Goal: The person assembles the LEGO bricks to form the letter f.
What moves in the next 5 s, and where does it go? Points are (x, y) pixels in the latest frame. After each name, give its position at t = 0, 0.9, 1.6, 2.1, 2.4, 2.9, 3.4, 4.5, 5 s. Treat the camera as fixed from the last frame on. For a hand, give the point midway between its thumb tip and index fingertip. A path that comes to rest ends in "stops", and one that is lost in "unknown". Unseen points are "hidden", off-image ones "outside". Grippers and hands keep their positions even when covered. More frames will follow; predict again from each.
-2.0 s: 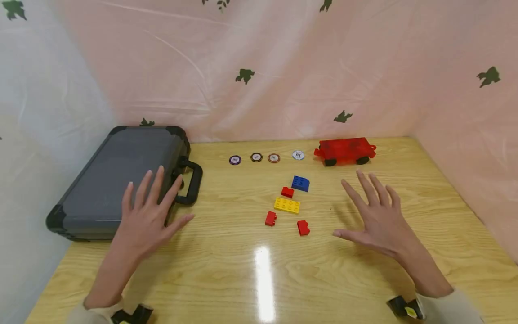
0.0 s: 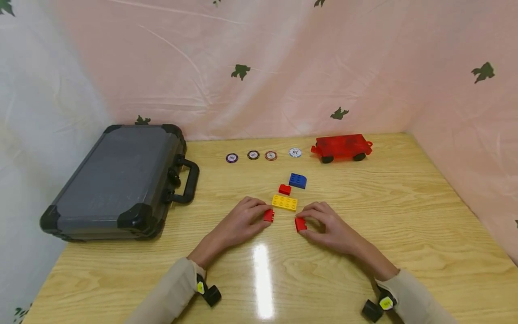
small red brick: (269, 216) (273, 219) (276, 220) (276, 220) (275, 221) (275, 222) (275, 224) hidden (276, 224)
small red brick: (300, 224) (301, 221) (295, 218) (287, 218) (283, 218) (280, 217) stops
right hand: (300, 226) (301, 223) (294, 220) (287, 219) (283, 219) (278, 220) (277, 218) (276, 218) (289, 205)

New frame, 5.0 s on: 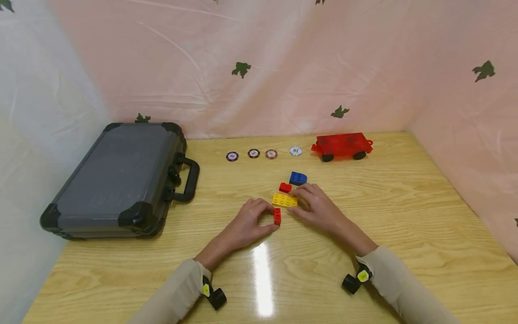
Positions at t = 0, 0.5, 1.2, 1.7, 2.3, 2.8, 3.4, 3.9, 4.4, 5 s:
flat yellow brick: (285, 200) (286, 200) (285, 202) (281, 210) stops
right hand: (290, 203) (291, 202) (292, 205) (288, 213) (288, 215) (287, 214) (287, 215) (291, 204) (288, 191) (285, 190)

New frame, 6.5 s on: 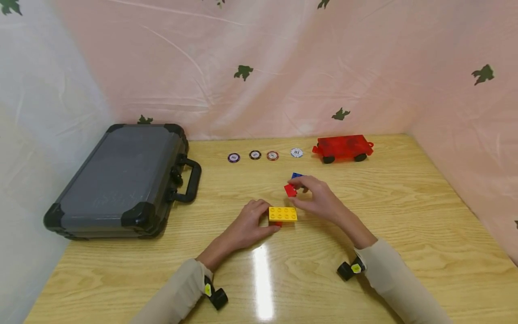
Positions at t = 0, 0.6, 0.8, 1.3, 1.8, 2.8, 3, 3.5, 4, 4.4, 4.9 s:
small red brick: (291, 191) (285, 203) (283, 206) (281, 210) stops
right hand: (290, 192) (285, 205) (284, 208) (281, 211) stops

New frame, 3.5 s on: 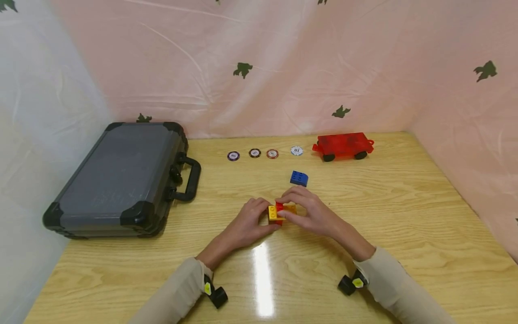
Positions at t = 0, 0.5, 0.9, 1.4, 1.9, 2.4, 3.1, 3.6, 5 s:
flat yellow brick: (274, 213) (274, 214) (273, 214) (275, 214) (283, 215) stops
curved blue brick: (299, 178) (299, 178) (299, 178) (299, 178) (299, 178) (299, 178) (299, 178) (299, 178) (289, 195)
right hand: (279, 210) (279, 210) (280, 211) (279, 210) (285, 204) (300, 182) (301, 179) (300, 179) (291, 197)

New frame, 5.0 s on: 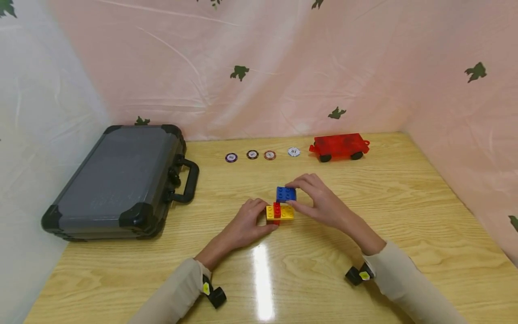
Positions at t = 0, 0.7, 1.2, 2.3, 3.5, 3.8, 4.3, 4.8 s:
curved blue brick: (286, 194) (284, 203) (283, 205) (283, 206) (284, 206) (284, 206) (284, 206) (282, 196)
left hand: (275, 219) (276, 220) (276, 219) (275, 220) (276, 219) (276, 219) (268, 215) (267, 209)
right hand: (288, 197) (287, 206) (285, 208) (285, 208) (291, 213) (292, 214) (292, 213) (290, 206)

